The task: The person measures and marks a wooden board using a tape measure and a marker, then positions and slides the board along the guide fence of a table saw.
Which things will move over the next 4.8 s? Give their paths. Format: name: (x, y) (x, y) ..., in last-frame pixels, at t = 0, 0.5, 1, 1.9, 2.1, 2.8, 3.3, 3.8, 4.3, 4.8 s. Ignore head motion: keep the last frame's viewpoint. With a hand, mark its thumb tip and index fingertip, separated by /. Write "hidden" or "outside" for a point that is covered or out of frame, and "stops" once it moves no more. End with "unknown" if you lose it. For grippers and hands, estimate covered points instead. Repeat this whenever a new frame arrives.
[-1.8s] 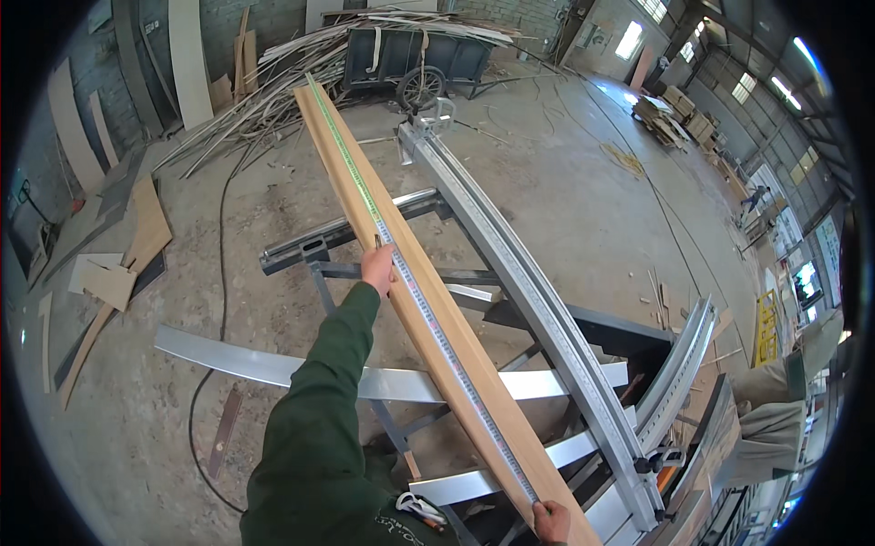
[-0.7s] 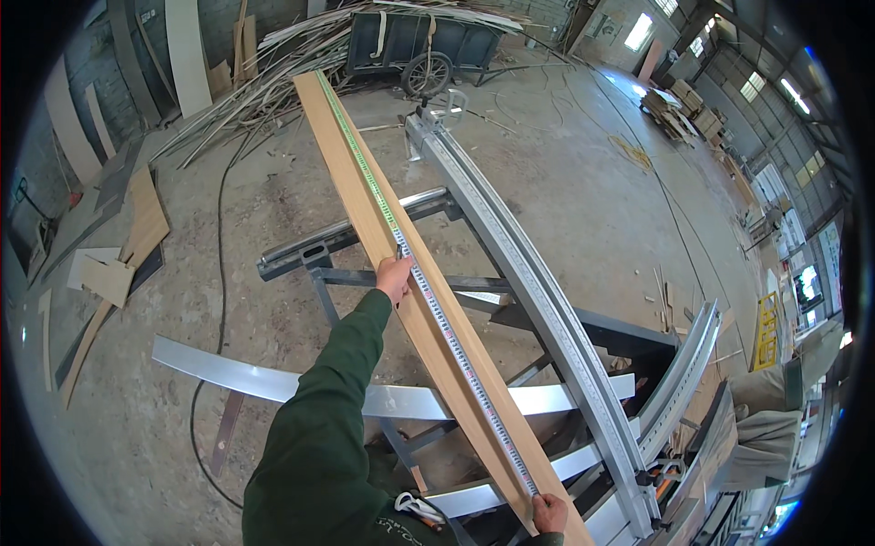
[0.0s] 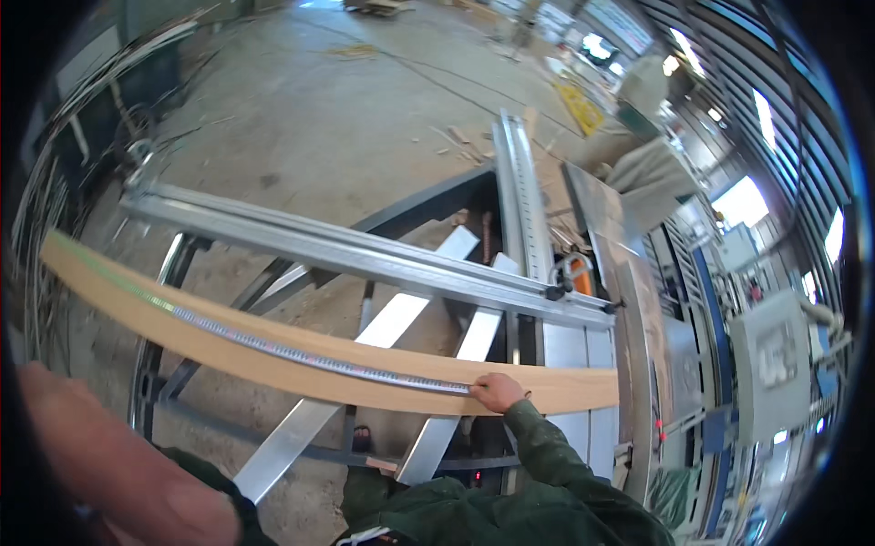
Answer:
green tape measure: (294, 356) (358, 370) (420, 380) (564, 370) (562, 372) (467, 371) (432, 371) (429, 377) (367, 383) (376, 380)
black marker: hidden hidden (715, 326) (567, 395) (578, 389) (567, 404) (518, 408) (352, 374) (309, 378) (343, 375)
left hand: (274, 237)/(291, 221) (467, 223)/(453, 183) (711, 320)/(677, 289) (565, 365)/(567, 395) (581, 370)/(577, 391) (573, 403)/(572, 409) (516, 384)/(525, 397) (366, 359)/(382, 357) (328, 373)/(332, 370) (360, 376)/(364, 375)
right hand: (474, 388)/(480, 388) (509, 398)/(511, 396) (576, 389)/(577, 388) (620, 379)/(621, 378) (619, 379)/(619, 378) (612, 394)/(611, 394) (615, 395)/(616, 393) (634, 402)/(636, 404) (612, 410)/(614, 411) (619, 410)/(621, 411)

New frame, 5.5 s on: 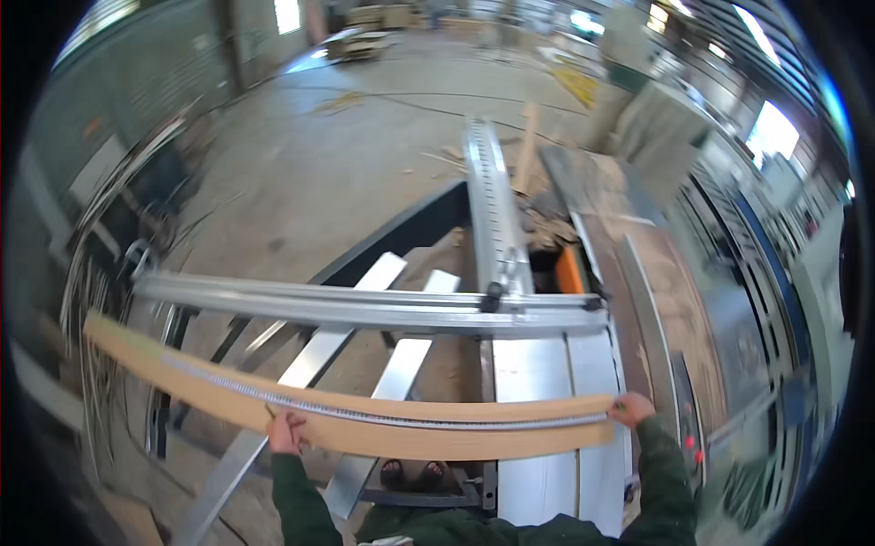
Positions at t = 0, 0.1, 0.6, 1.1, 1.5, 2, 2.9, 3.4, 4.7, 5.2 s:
green tape measure: (335, 412) (342, 410) (380, 403) (430, 409) (446, 404) (474, 404) (484, 404) stops
black marker: (271, 412) (276, 417) (277, 411) (291, 412) (549, 418) (569, 409) stops
left hand: (284, 408)/(293, 412) (290, 414)/(291, 416) (301, 411)/(289, 407) (307, 403)/(316, 413) (562, 412)/(562, 416) (585, 406)/(582, 402) stops
right hand: (609, 414)/(613, 412) (611, 409)/(617, 403) (612, 396)/(612, 395) stops

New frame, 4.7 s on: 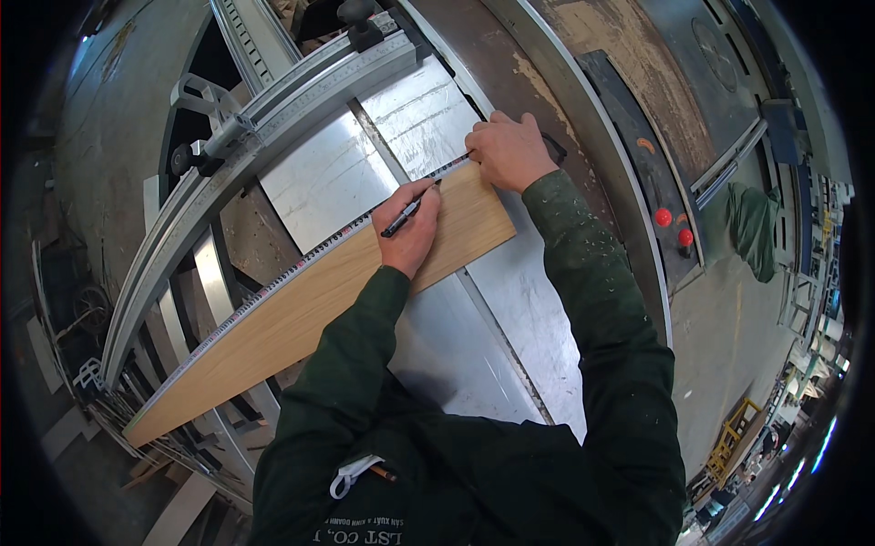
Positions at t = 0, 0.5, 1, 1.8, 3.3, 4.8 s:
green tape measure: (279, 283) (279, 279) (278, 279) (276, 279) (232, 324) (257, 295)
black marker: (409, 210) (410, 210) (410, 210) (407, 211) (388, 280) (373, 282)
left hand: (433, 192)/(431, 185) (433, 192)/(431, 185) (434, 192)/(432, 185) (433, 190)/(431, 183) (409, 277)/(414, 267) (397, 276)/(402, 270)

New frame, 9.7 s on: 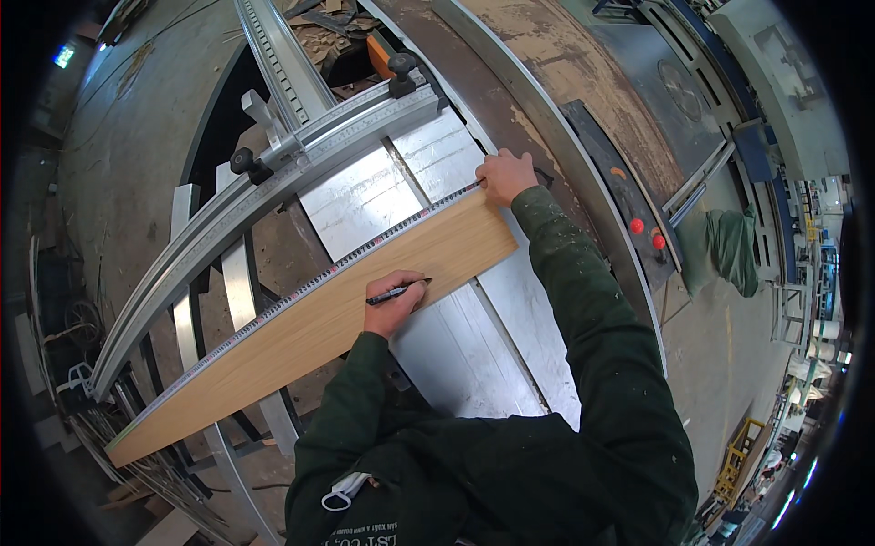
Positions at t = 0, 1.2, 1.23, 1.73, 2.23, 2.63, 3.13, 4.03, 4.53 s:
long wooden board: (295, 341) (295, 341) (295, 341) (295, 341) (295, 341) (295, 341) (295, 341) (295, 341) (296, 321)
green tape measure: (284, 303) (284, 304) (284, 304) (284, 305) (280, 305) (280, 307) (227, 388) (256, 438) (491, 355)
black marker: (396, 291) (397, 291) (396, 291) (397, 291) (398, 291) (312, 360) hidden hidden hidden
left hand: (419, 286)/(423, 282) (419, 286)/(423, 282) (419, 286)/(422, 282) (420, 286)/(423, 281) (421, 286)/(423, 281) (322, 341)/(340, 335) (200, 416)/(208, 399) (173, 450)/(179, 444) (220, 406)/(231, 407)
right hand: (490, 184)/(486, 184) (490, 184)/(486, 183) (489, 184)/(486, 183) (492, 185)/(487, 184) (492, 186)/(488, 185) (495, 187)/(491, 186) (552, 232)/(552, 228) (449, 366)/(470, 361) (439, 361)/(461, 363)

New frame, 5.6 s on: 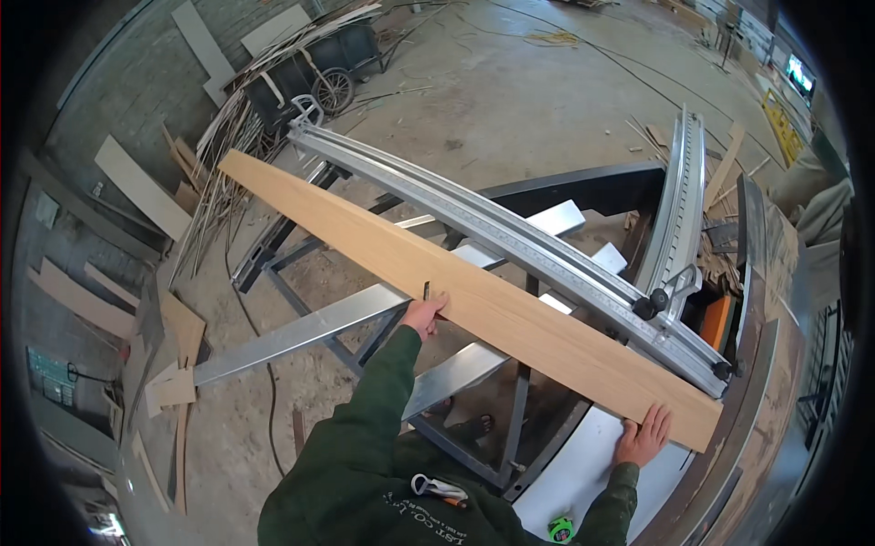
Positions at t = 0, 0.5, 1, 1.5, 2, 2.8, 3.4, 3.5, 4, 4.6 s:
long wooden board: (458, 289) (471, 273) (510, 313) (526, 288) (530, 285) (536, 284) (527, 292) (529, 290) (533, 284) (522, 297)
black marker: (427, 291) (441, 274) (450, 274) (459, 273) (464, 271) (476, 280) (471, 282) stops
left hand: (446, 293)/(442, 309) (462, 278)/(457, 294) (452, 271)/(460, 281) (477, 265)/(477, 281) (477, 264)/(474, 282) (490, 271)/(485, 293) (486, 274)/(477, 291) (486, 276)/(479, 292) (491, 276)/(484, 293) (490, 282)/(486, 299)
right hand: (634, 423)/(659, 404) (639, 417)/(663, 400) (631, 416)/(656, 405) (631, 412)/(656, 402) (637, 412)/(659, 401) (641, 413)/(664, 403) (641, 413)/(664, 404) (639, 413)/(662, 404) (641, 411)/(663, 401) (616, 401)/(645, 395)

